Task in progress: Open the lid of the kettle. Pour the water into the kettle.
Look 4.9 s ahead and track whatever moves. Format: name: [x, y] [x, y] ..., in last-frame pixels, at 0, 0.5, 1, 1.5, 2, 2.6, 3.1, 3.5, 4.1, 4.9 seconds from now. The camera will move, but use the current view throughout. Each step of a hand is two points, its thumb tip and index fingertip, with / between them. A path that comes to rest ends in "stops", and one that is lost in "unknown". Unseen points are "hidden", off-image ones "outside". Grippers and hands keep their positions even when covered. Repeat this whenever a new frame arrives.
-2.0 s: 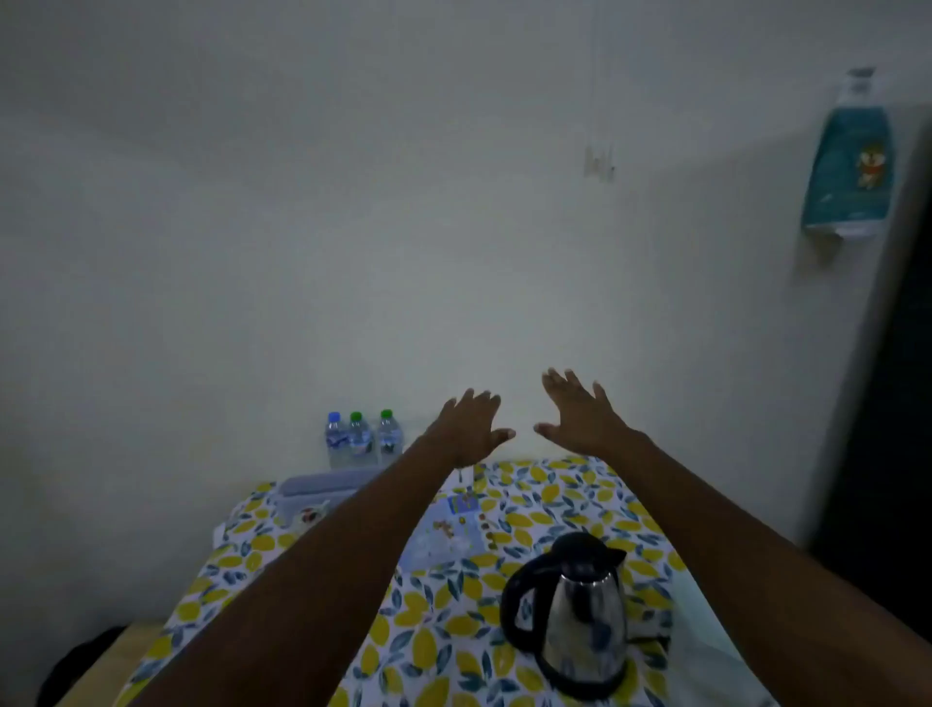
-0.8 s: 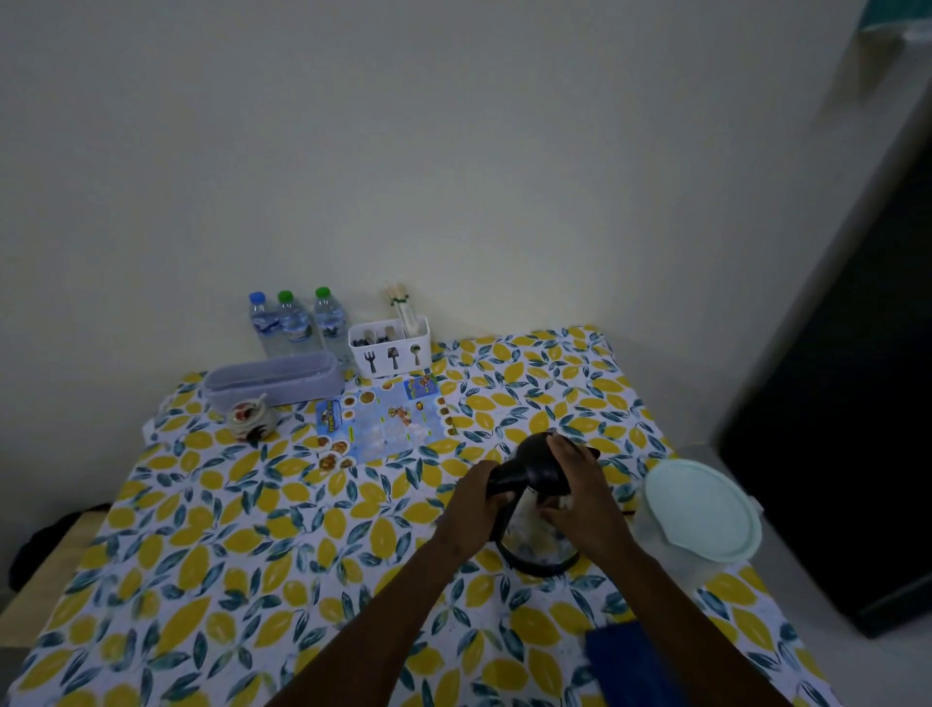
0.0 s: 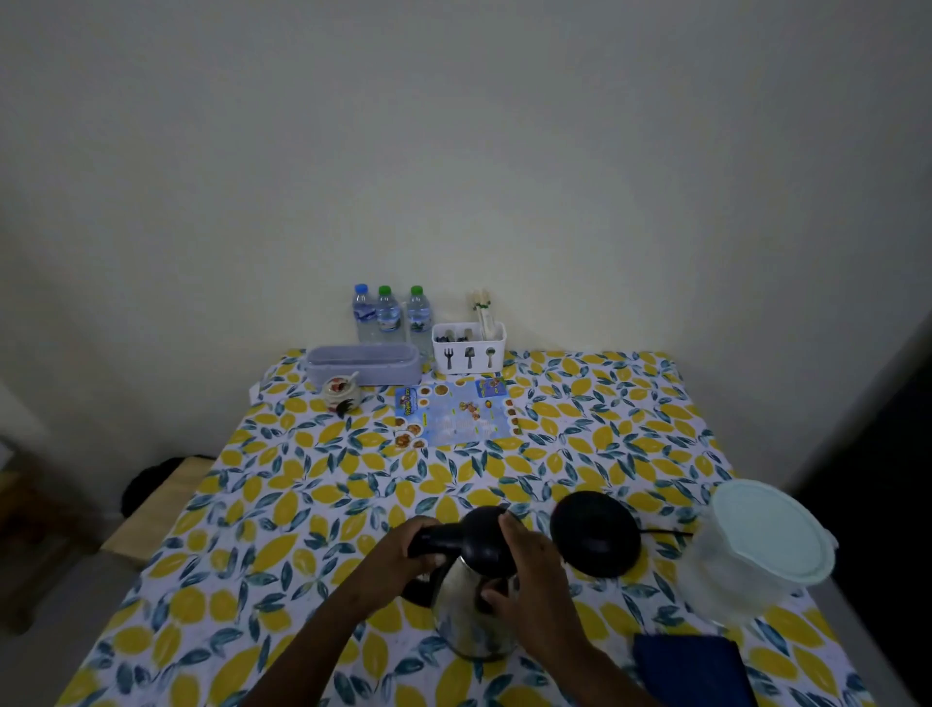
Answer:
clear plastic pitcher with mint lid: [751, 554] [751, 554] [751, 554] [751, 554] [751, 554] [751, 554] [751, 554] [753, 543] [759, 555] [606, 550]
left hand: [450, 553]/[448, 530] [460, 549]/[454, 519] [492, 541]/[466, 507] [398, 530]/[415, 520] [390, 532]/[383, 497] [653, 615]/[662, 575] [813, 578]/[800, 533] [797, 596]/[789, 523] [756, 592]/[805, 543] [620, 596]/[607, 500]
right hand: [478, 591]/[504, 508] [493, 593]/[525, 518] [495, 606]/[529, 528] [479, 620]/[508, 538] [492, 612]/[516, 545] [717, 681]/[747, 635] [873, 580]/[875, 562] [805, 516]/[796, 552] [812, 555]/[839, 598] [637, 486]/[673, 530]

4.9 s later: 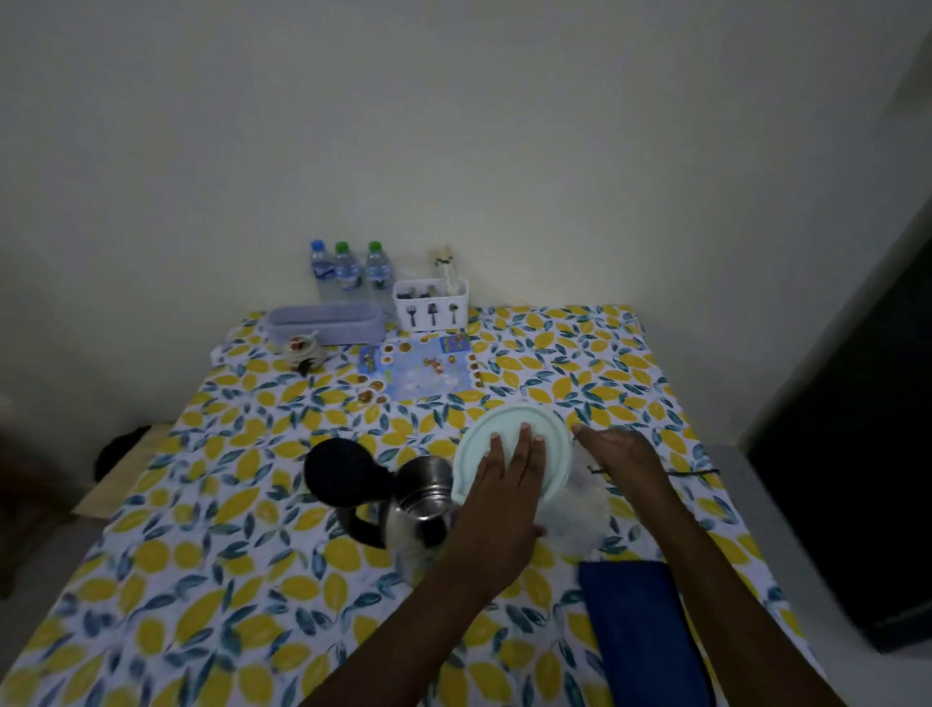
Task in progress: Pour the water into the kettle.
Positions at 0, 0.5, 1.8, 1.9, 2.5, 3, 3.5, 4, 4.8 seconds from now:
clear plastic pitcher with mint lid: [536, 481] [516, 469] [520, 461] [518, 459] [516, 455] [542, 480] [652, 478] [678, 469] [700, 480]
left hand: [547, 521]/[533, 433] [521, 511]/[480, 426] [521, 499]/[469, 423] [520, 496]/[468, 420] [514, 495]/[468, 417] [555, 517]/[548, 436] [665, 511]/[681, 442] [704, 505]/[717, 450] [651, 535]/[659, 490]
right hand: [569, 422]/[599, 460] [516, 404]/[554, 429] [501, 401]/[544, 418] [500, 398]/[544, 415] [502, 394]/[540, 415] [581, 425]/[603, 459] [710, 445]/[722, 474] [739, 444]/[745, 464] [698, 554]/[733, 515]

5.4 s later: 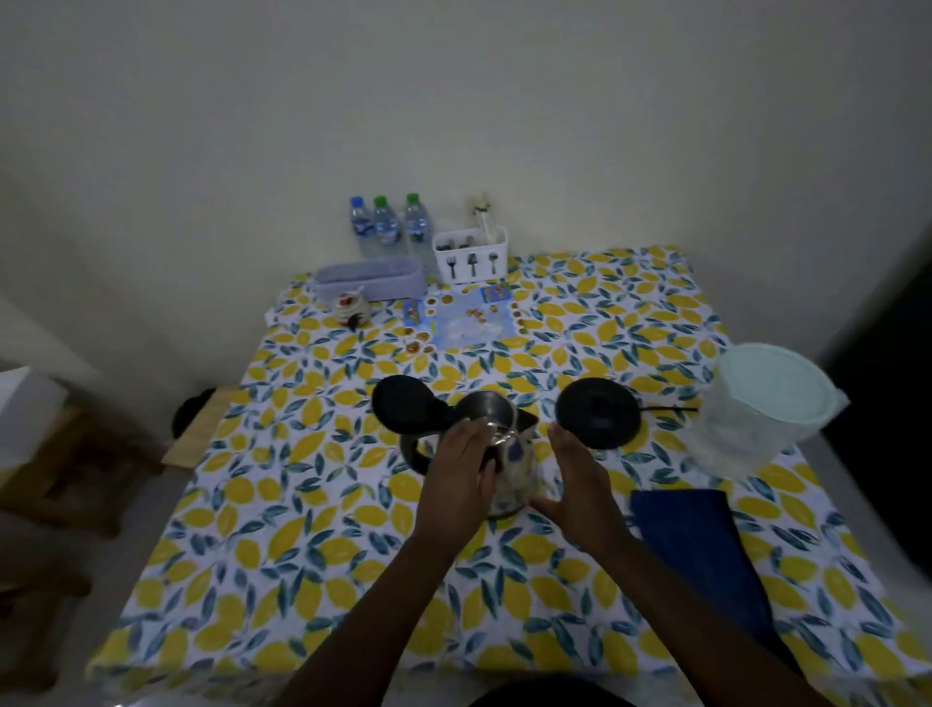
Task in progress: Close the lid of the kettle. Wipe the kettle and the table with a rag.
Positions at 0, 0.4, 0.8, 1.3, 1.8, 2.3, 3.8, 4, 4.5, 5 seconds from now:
dark blue rag: [706, 557] [706, 557] [706, 557] [706, 557] [693, 563] [690, 560] [486, 417] [504, 418] [541, 441] [502, 473]
left hand: [484, 454]/[483, 423] [419, 416]/[384, 372] [497, 427]/[498, 396] [506, 434]/[508, 407] [613, 518]/[618, 489] [627, 536]/[628, 508] [461, 421]/[451, 418] [479, 423]/[462, 410] [486, 417]/[468, 394] [483, 427]/[463, 396]
right hand: [521, 498]/[551, 429] [499, 473]/[533, 412] [503, 468]/[531, 412] [526, 473]/[551, 415] [653, 541]/[676, 501] [676, 572]/[670, 532] [475, 386]/[479, 383] [480, 375]/[483, 386] [511, 400]/[513, 409] [466, 475]/[530, 448]

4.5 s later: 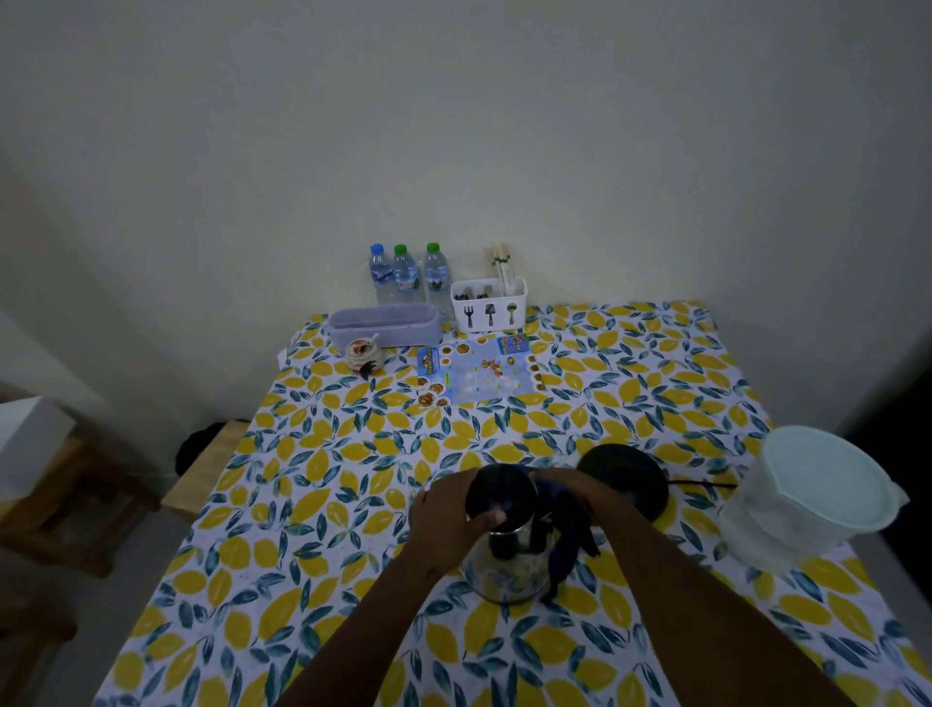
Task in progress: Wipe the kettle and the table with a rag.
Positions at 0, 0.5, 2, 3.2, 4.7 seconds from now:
steel electric kettle with black lid and handle: [505, 536] [502, 528] [491, 461] stops
dark blue rag: [564, 522] [523, 559] [571, 546] [464, 586] [564, 609]
left hand: [508, 508]/[488, 472] [504, 512]/[482, 471] [455, 461]/[447, 459] [386, 658]/[373, 610] [492, 691]/[478, 610]
right hand: [533, 475]/[534, 483] [482, 563]/[553, 532] [543, 558]/[560, 526] [445, 616]/[449, 575] [550, 640]/[554, 594]

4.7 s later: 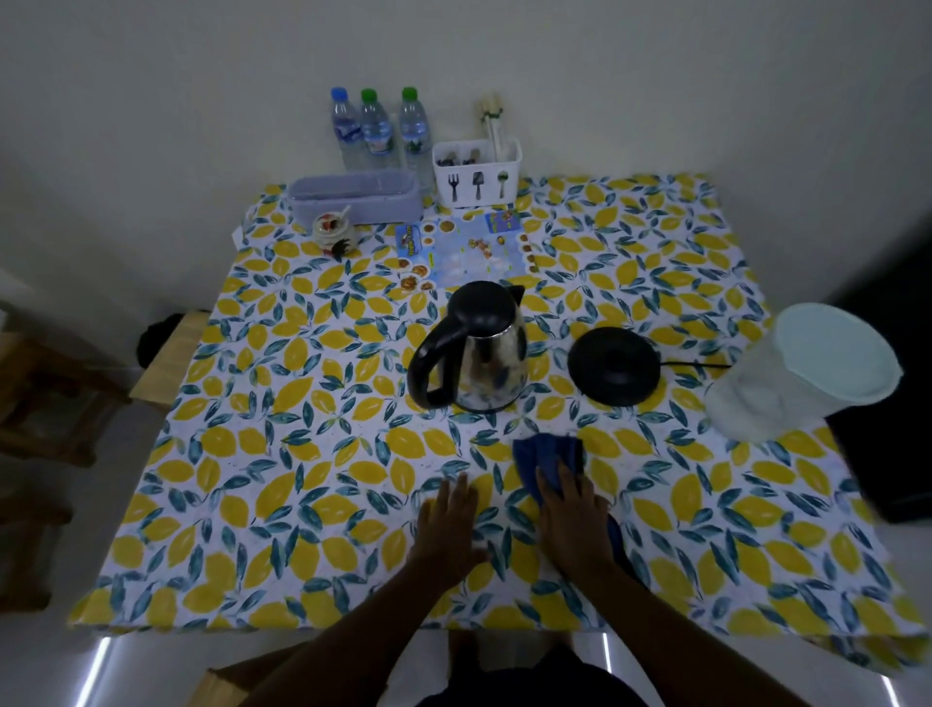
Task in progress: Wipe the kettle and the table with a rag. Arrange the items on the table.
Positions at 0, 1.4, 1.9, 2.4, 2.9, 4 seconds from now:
steel electric kettle with black lid and handle: [484, 348] [484, 348] [484, 348] [482, 350] [555, 326] [630, 336]
dark blue rag: [559, 481] [722, 519] [723, 465] stops
left hand: [489, 549]/[473, 484] [585, 521]/[575, 465] [485, 395]/[470, 359] [461, 343]/[447, 332] [536, 315]/[527, 302] [622, 302]/[611, 287]
right hand: [542, 506]/[547, 467] [660, 519]/[669, 494] [531, 382]/[534, 325] [486, 355]/[487, 291] [559, 334]/[577, 266] [631, 340]/[667, 288]

